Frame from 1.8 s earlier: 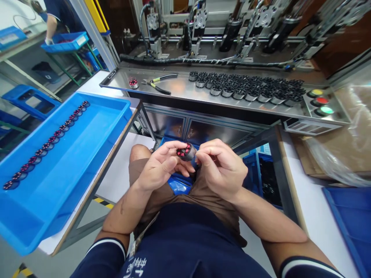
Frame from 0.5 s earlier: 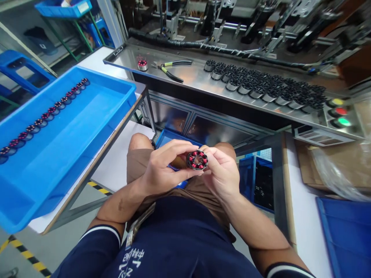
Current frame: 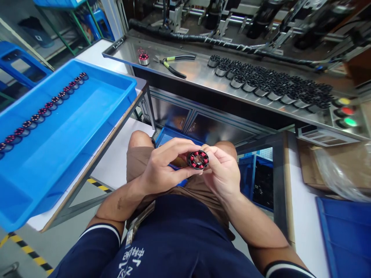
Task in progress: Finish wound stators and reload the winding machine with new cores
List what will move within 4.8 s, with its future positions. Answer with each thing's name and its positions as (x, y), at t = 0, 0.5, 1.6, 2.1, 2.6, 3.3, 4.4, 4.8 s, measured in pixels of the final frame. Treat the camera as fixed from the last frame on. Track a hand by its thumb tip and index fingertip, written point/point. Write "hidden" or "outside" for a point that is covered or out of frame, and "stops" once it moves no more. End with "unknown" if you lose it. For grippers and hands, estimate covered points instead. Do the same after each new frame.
stator with red wire windings: (198, 160) (197, 159) (202, 160) (204, 163) (206, 157) (204, 158) (203, 147) (198, 144)
left hand: (204, 170)/(203, 148) (195, 169)/(203, 156) (204, 160)/(201, 152) (197, 139)/(209, 170) (194, 141)/(202, 146) (197, 134)/(217, 163) (206, 161)/(192, 143) (201, 161)/(186, 145)
right hand: (206, 151)/(202, 161) (208, 151)/(207, 161) (211, 162)/(211, 165) (218, 158)/(219, 164) (224, 153)/(222, 161) (228, 152)/(226, 160) (228, 153)/(225, 163) (216, 156)/(203, 164)

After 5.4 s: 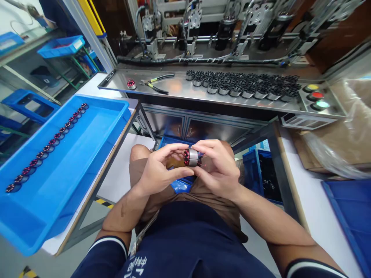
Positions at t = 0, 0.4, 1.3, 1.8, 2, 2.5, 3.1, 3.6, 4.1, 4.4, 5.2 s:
stator with red wire windings: (192, 158) (182, 151) (179, 156) (183, 162) (186, 163) (161, 147) (131, 143) (146, 148) (172, 152) (171, 153) (167, 156)
cutting pliers with green and black handles: (153, 83) (153, 83) (153, 83) (153, 83) (153, 83) (153, 83) (163, 85) (199, 123) (192, 175) (190, 175) (187, 175)
left hand: (192, 169)/(187, 146) (187, 157)/(185, 142) (180, 161)/(183, 148) (190, 175)/(187, 152) (191, 173)/(189, 153) (166, 156)/(161, 139) (138, 149)/(130, 135) (152, 155)/(145, 139) (177, 160)/(174, 143) (176, 160)/(173, 143) (170, 159)/(171, 150)
right hand: (188, 165)/(189, 149) (191, 171)/(200, 146) (184, 171)/(190, 162) (191, 163)/(195, 170) (195, 161)/(199, 169) (173, 104)/(178, 94) (162, 91)/(168, 88) (196, 134)/(189, 121) (184, 187)/(181, 163) (185, 185)/(181, 162) (186, 183)/(178, 160)

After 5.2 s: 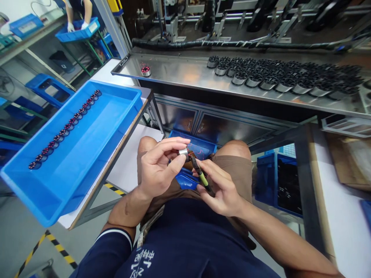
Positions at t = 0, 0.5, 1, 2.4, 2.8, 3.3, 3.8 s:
cutting pliers with green and black handles: (201, 175) (203, 175) (202, 173) (210, 180) (209, 178) (210, 177) (213, 167)
left hand: (185, 156)/(188, 147) (186, 158)/(189, 148) (187, 162)/(191, 152) (185, 160)/(182, 143) (183, 164)/(177, 144) (183, 162)/(178, 144) (182, 157)/(188, 151)
right hand: (197, 182)/(193, 158) (201, 180)/(194, 160) (200, 181)/(194, 156) (213, 201)/(198, 167) (212, 200)/(196, 167) (211, 193)/(196, 165) (212, 184)/(203, 157)

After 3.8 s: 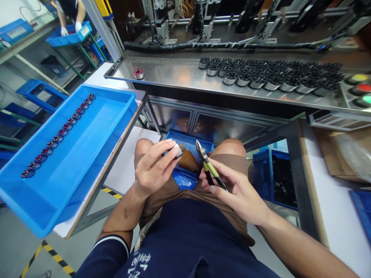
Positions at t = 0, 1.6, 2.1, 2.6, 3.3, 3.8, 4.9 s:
stator with red wire windings: (177, 151) (33, 178) (23, 183) (25, 182) (28, 181) stops
stator with red wire windings: (139, 73) (139, 73) (139, 73) (139, 73) (139, 72) (145, 103) (187, 153)
cutting pliers with green and black handles: (209, 167) hidden hidden (169, 76) (170, 72) stops
left hand: (177, 158)/(181, 152) (51, 175)/(45, 168) (39, 176)/(30, 178) unknown

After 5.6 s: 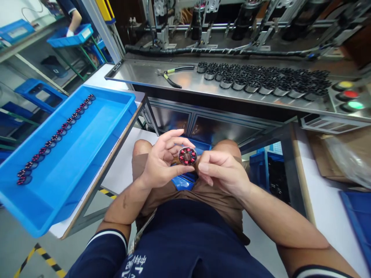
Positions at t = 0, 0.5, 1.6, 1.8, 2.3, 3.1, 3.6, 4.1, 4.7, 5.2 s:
stator with red wire windings: (187, 156) (187, 153) (189, 158) (187, 157) (186, 157) (181, 151) (185, 156) (185, 158) (188, 161) (195, 166)
left hand: (195, 170)/(184, 130) (192, 167)/(183, 133) (198, 167)/(193, 148) (195, 165)/(189, 146) (195, 165)/(189, 147) (192, 162)/(185, 139) (195, 166)/(191, 144) (195, 165)/(193, 145) (197, 169)/(195, 147) (204, 178)/(201, 157)
right hand: (199, 166)/(205, 177) (197, 168)/(205, 155) (203, 151)/(202, 160) (200, 152)/(200, 151) (200, 150)/(201, 150) (214, 157)/(209, 148) (197, 155)/(200, 160) (205, 159)/(201, 161) (200, 169)/(198, 171) (198, 185)/(193, 177)

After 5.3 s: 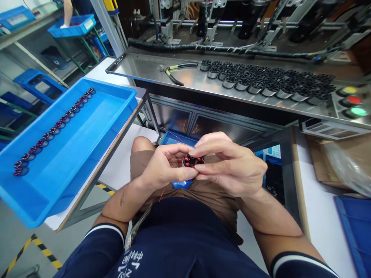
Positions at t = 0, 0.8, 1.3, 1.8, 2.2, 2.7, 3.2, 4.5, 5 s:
stator with red wire windings: (193, 161) (192, 160) (193, 149) (193, 161) (195, 154) (192, 154) (189, 154) (195, 156) (195, 169)
left hand: (200, 176)/(199, 155) (206, 182)/(190, 144) (182, 155)/(198, 141) (184, 174)/(184, 143) (193, 163)/(192, 147) (201, 172)/(185, 141) (196, 171)/(183, 141) (195, 166)/(197, 155) (187, 152)/(198, 181)
right hand: (193, 177)/(191, 175) (206, 160)/(202, 165) (204, 151)/(204, 157) (204, 155)/(204, 162) (205, 155)/(204, 163) (201, 147)/(197, 159) (196, 148)/(196, 159) (203, 157)/(201, 162) (208, 169)/(208, 181)

